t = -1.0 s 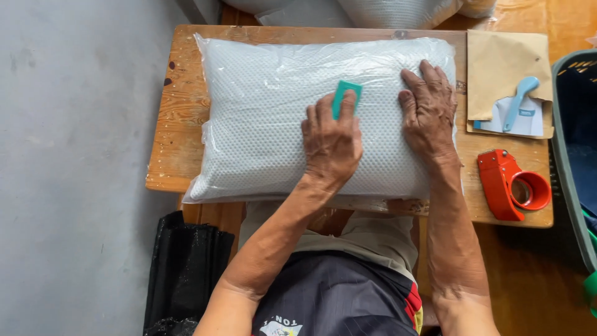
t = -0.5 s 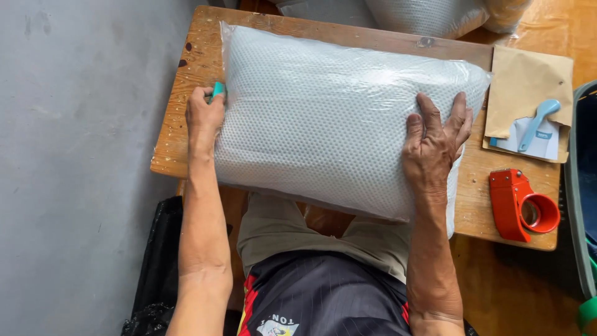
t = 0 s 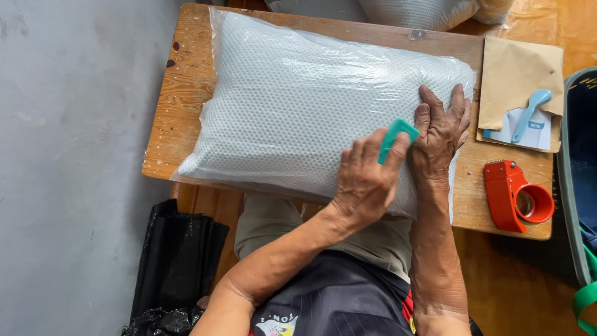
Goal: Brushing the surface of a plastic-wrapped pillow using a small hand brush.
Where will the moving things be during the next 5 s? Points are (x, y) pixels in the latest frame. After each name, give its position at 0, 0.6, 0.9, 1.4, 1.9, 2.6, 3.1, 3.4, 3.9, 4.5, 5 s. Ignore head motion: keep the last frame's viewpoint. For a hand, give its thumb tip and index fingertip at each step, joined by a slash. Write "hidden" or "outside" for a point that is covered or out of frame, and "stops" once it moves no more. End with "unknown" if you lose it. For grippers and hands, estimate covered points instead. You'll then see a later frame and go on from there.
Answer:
small teal hand brush: (397, 140) (391, 159) (208, 125) (341, 158) (351, 179) (346, 203) (166, 163) (290, 146) (220, 108) (237, 76) (336, 66)
left hand: (392, 165)/(406, 136) (387, 176)/(401, 155) (223, 131)/(204, 113) (347, 177)/(348, 158) (356, 198)/(351, 184) (349, 218)/(337, 210) (177, 163)/(158, 168) (300, 158)/(283, 145) (232, 114)/(216, 105) (248, 84)/(234, 75) (340, 88)/(339, 64)
right hand: (424, 105)/(423, 89) (425, 106)/(424, 89) (422, 104)/(420, 89) (424, 106)/(425, 87) (423, 105)/(421, 88) (424, 103)/(423, 85) (427, 104)/(426, 86) (427, 105)/(427, 88) (425, 108)/(422, 92) (434, 118)/(445, 88) (427, 133)/(441, 105)

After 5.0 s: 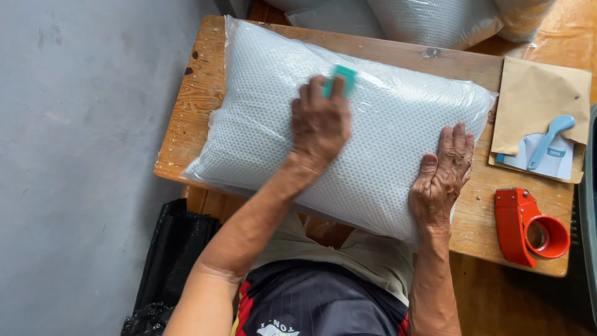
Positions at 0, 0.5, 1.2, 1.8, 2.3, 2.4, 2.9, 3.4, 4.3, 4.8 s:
small teal hand brush: (340, 83) (249, 49) (224, 36) (297, 39) (428, 74) (401, 61) (378, 34) (326, 38) (238, 44) (253, 22)
left hand: (343, 104)/(343, 82) (255, 60)/(245, 55) (223, 49)/(216, 41) (296, 53)/(299, 31) (421, 89)/(431, 63) (399, 77)/(406, 54) (379, 38)/(370, 30) (218, 29)/(216, 18) (239, 50)/(229, 43) (252, 25)/(248, 17)
right hand: (429, 154)/(446, 126) (432, 163)/(450, 134) (427, 169)/(449, 140) (427, 172)/(447, 144) (430, 174)/(451, 146) (429, 172)/(450, 145) (428, 172)/(449, 145) (425, 171)/(443, 144) (424, 159)/(443, 133) (425, 158)/(444, 133)

